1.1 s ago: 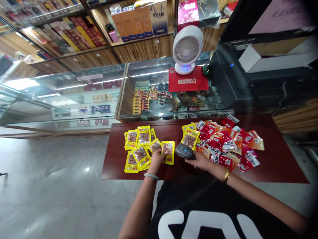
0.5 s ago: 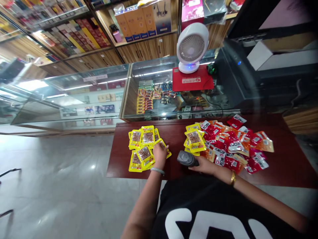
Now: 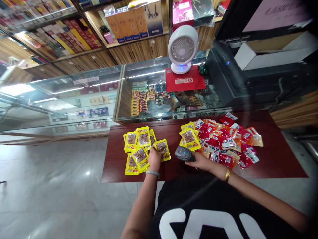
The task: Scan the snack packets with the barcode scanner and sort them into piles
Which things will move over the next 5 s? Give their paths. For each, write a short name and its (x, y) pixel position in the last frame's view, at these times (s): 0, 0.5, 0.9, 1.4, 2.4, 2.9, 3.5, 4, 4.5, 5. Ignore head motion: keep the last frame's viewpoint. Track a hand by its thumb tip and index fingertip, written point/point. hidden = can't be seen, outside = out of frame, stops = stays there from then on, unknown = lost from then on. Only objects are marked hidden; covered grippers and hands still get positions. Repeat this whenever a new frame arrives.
gray handheld barcode scanner: (184, 155) (187, 150) (187, 151) (185, 153) (186, 155) (187, 155) (188, 156) (184, 156) (184, 158) (181, 161)
yellow snack packet: (162, 150) (169, 149) (176, 134) (169, 130) stops
yellow snack packet: (144, 137) (144, 137) (144, 137) (147, 137) (179, 127) stops
yellow snack packet: (152, 137) (152, 137) (152, 137) (152, 137) (151, 139) (152, 139) (159, 138) (165, 145) (167, 144) (189, 132)
left hand: (162, 152)/(155, 149) (169, 152)/(166, 153) (168, 138)/(165, 135) (147, 139)/(145, 141) (154, 139)/(149, 138) (152, 141)/(143, 138) (160, 139)/(157, 140) (164, 147)/(164, 147) (165, 147)/(166, 146) (152, 153)/(146, 152)
right hand: (185, 163)/(183, 156) (187, 159)/(185, 153) (187, 160)/(185, 153) (185, 162)/(184, 156) (186, 165)/(184, 158) (188, 165)/(186, 159) (189, 165)/(186, 157) (185, 167)/(181, 157) (186, 169)/(181, 159) (184, 172)/(179, 161)

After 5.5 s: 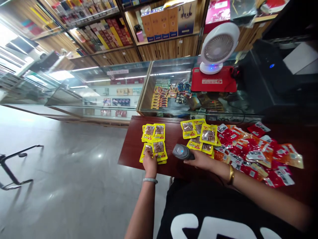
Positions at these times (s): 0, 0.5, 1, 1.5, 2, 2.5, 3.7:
yellow snack packet: (158, 149) (168, 151) (182, 148) (195, 146) (195, 146) (195, 146) hidden
yellow snack packet: (161, 157) (161, 157) (161, 157) (165, 152) (181, 150) (187, 163) (187, 163)
yellow snack packet: (146, 153) (146, 153) (146, 153) (146, 153) (146, 153) (154, 153) (199, 162)
left hand: (156, 154)/(151, 152) (165, 153)/(162, 157) (175, 150)/(172, 148) (166, 154)/(161, 153) (176, 154)/(173, 152) (154, 154)/(150, 155) (152, 135)/(143, 133)
right hand: (184, 163)/(181, 152) (183, 159)/(181, 152) (186, 160)/(184, 153) (185, 161)/(183, 155) (185, 162)/(183, 156) (185, 164)/(182, 156) (185, 156)/(184, 149)

